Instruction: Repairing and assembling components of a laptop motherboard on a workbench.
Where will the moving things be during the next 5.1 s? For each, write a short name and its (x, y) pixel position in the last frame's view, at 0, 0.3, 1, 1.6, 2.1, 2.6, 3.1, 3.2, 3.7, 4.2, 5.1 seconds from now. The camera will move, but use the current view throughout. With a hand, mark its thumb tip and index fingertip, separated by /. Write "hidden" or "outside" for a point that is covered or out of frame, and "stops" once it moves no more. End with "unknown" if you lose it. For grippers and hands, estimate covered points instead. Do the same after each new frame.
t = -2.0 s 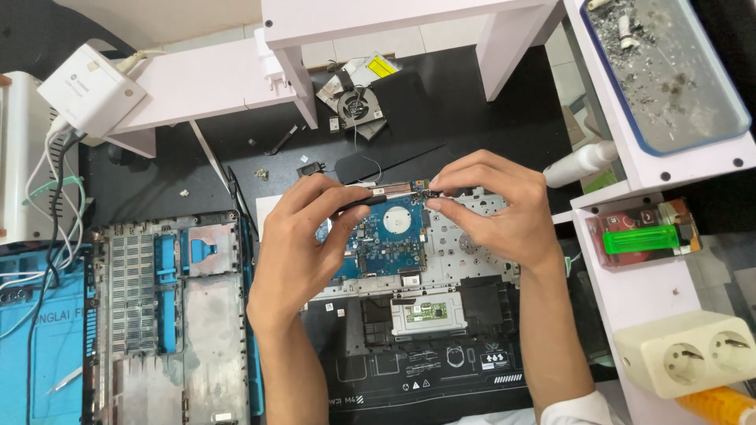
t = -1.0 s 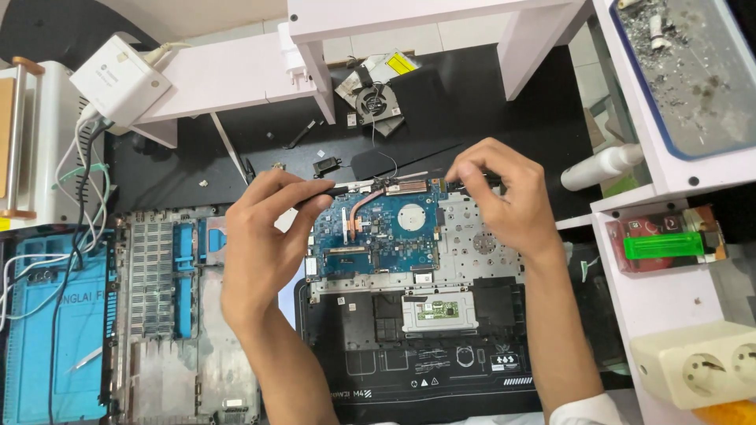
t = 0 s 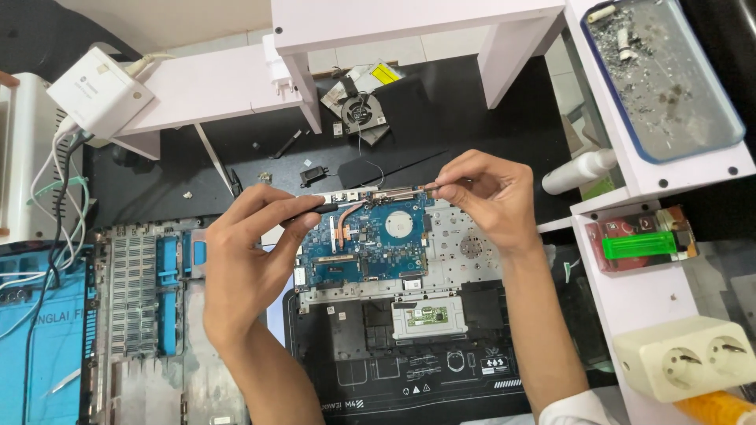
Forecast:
black precision screwdriver with silver shaft: (345, 203) (343, 208) (329, 245) (339, 241) (351, 243) (349, 240) (343, 240) (343, 239) (346, 241) (354, 243) (353, 243)
left hand: (316, 217)/(315, 195) (313, 223)/(313, 197) (309, 245)/(307, 246) (308, 243)/(321, 237) (326, 244)/(333, 237) (317, 238)/(321, 236) (307, 240)/(320, 234) (310, 239)/(322, 236) (313, 242)/(327, 234) (323, 244)/(323, 244) (335, 250)/(338, 236)
right hand: (439, 193)/(443, 183) (434, 193)/(438, 186) (372, 247)/(367, 223) (371, 246)/(364, 210) stops

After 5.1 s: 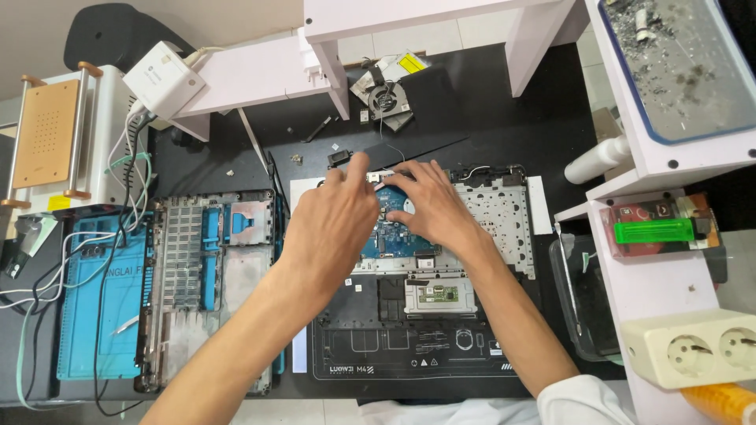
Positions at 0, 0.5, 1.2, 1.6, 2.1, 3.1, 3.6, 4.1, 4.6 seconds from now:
black precision screwdriver with silver shaft: (370, 212) (370, 212) hidden hidden (365, 209) (335, 174) (369, 172) stops
left hand: (352, 216)/(355, 202) (336, 218)/(338, 207) (352, 211)/(361, 198) (349, 215)/(363, 197) (353, 198)/(336, 193) (329, 175)/(318, 173) (362, 162)/(353, 173) stops
right hand: (391, 220)/(386, 182) (390, 220)/(386, 181) (390, 221)/(384, 180) (392, 220)/(386, 182) (391, 221)/(387, 182) (423, 181)/(422, 171) (431, 165)/(428, 150) (431, 173)/(418, 155) (432, 178)/(427, 161)

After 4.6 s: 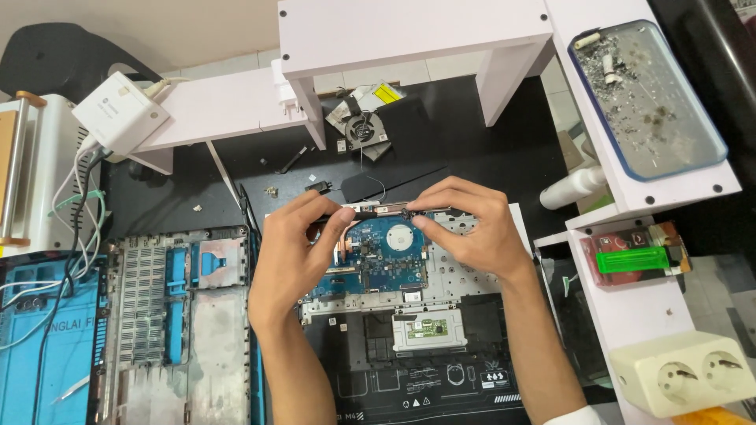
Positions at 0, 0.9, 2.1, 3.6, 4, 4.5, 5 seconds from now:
black precision screwdriver with silver shaft: (357, 216) (357, 215) (332, 218) (332, 246) (341, 246) hidden hidden
left hand: (349, 208)/(341, 215) (346, 211)/(340, 215) (322, 223)/(309, 213) (324, 242)/(311, 236) (314, 246)/(328, 232) (309, 256)/(309, 243) (332, 252)/(334, 240)
right hand: (418, 222)/(413, 206) (445, 195)/(447, 194) (427, 207)/(427, 198) (384, 228)/(377, 206) (384, 227)/(376, 206) (386, 226)/(378, 207) (388, 222)/(378, 207)

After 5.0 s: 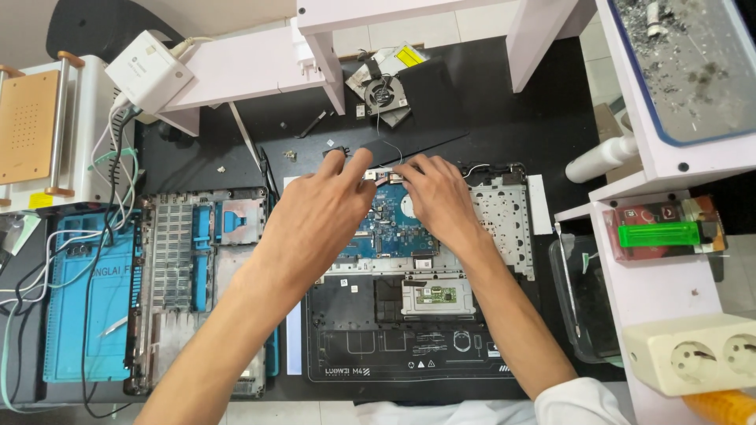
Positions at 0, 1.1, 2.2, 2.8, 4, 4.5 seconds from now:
black precision screwdriver with silver shaft: hidden hidden (355, 201) (332, 196) (319, 197) (295, 191)
left hand: (346, 208)/(349, 196) (341, 207)/(341, 197) (325, 205)/(323, 198) (316, 188)/(295, 193) (301, 193)/(283, 199) (284, 195)/(272, 209)
right hand: (407, 185)/(398, 169) (406, 186)/(397, 170) (408, 186)/(401, 169) (379, 209)/(381, 199) (392, 212)/(375, 199) (374, 213)/(378, 205)

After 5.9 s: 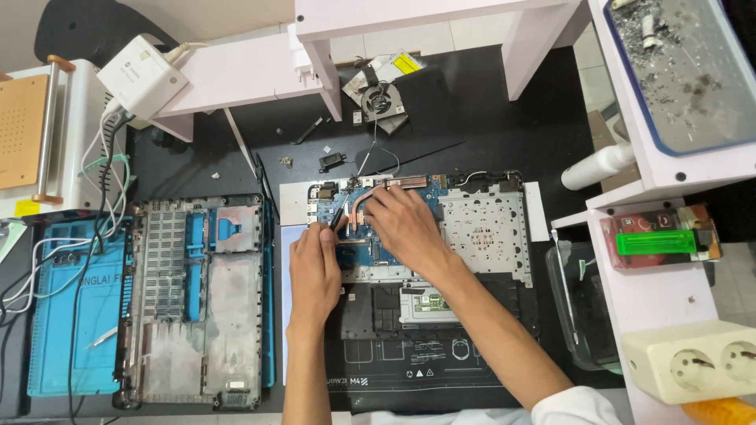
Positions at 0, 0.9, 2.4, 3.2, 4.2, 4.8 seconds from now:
black precision screwdriver with silver shaft: (347, 203) (348, 202) (393, 174) stops
left hand: (326, 229)/(335, 238) (328, 228)/(335, 239) (378, 173)/(369, 175) (386, 177)/(376, 167) (390, 176)/(378, 170) (381, 168)/(369, 177)
right hand: (370, 220)/(371, 211) (397, 199)/(401, 192) (461, 188)/(467, 165) (459, 183)/(466, 168) (463, 182)/(467, 173) (453, 191)/(456, 170)

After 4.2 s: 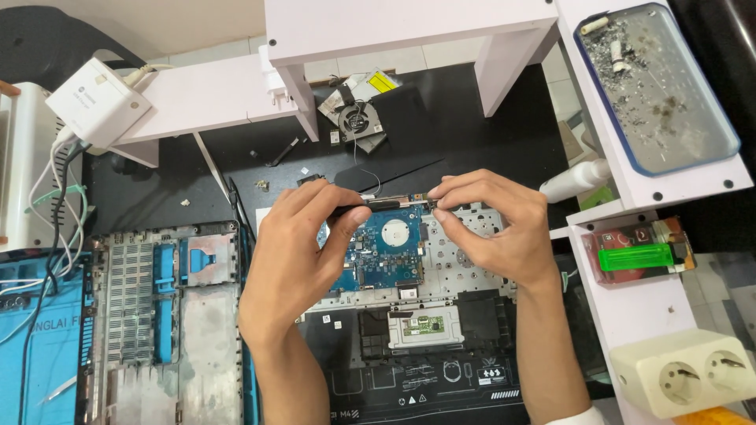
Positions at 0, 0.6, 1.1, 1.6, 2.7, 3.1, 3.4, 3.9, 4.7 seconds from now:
black precision screwdriver with silver shaft: (376, 205) (370, 208) (373, 208) (380, 207) (349, 190) (349, 188) (334, 195) (313, 240) (317, 241)
left hand: (367, 212)/(355, 205) (358, 204)/(346, 213) (363, 203)/(347, 216) (370, 206)/(358, 215) (324, 195)/(315, 192) (320, 192)/(313, 190) (311, 207)/(300, 194) (293, 242)/(294, 240) (302, 240)/(295, 241)
right hand: (440, 212)/(444, 204) (431, 220)/(433, 201) (427, 217)/(430, 201) (428, 211)/(434, 199) (464, 164)/(467, 158) (457, 165)/(458, 160) (439, 169)/(437, 163) (367, 236)/(361, 202) (379, 219)/(373, 196)

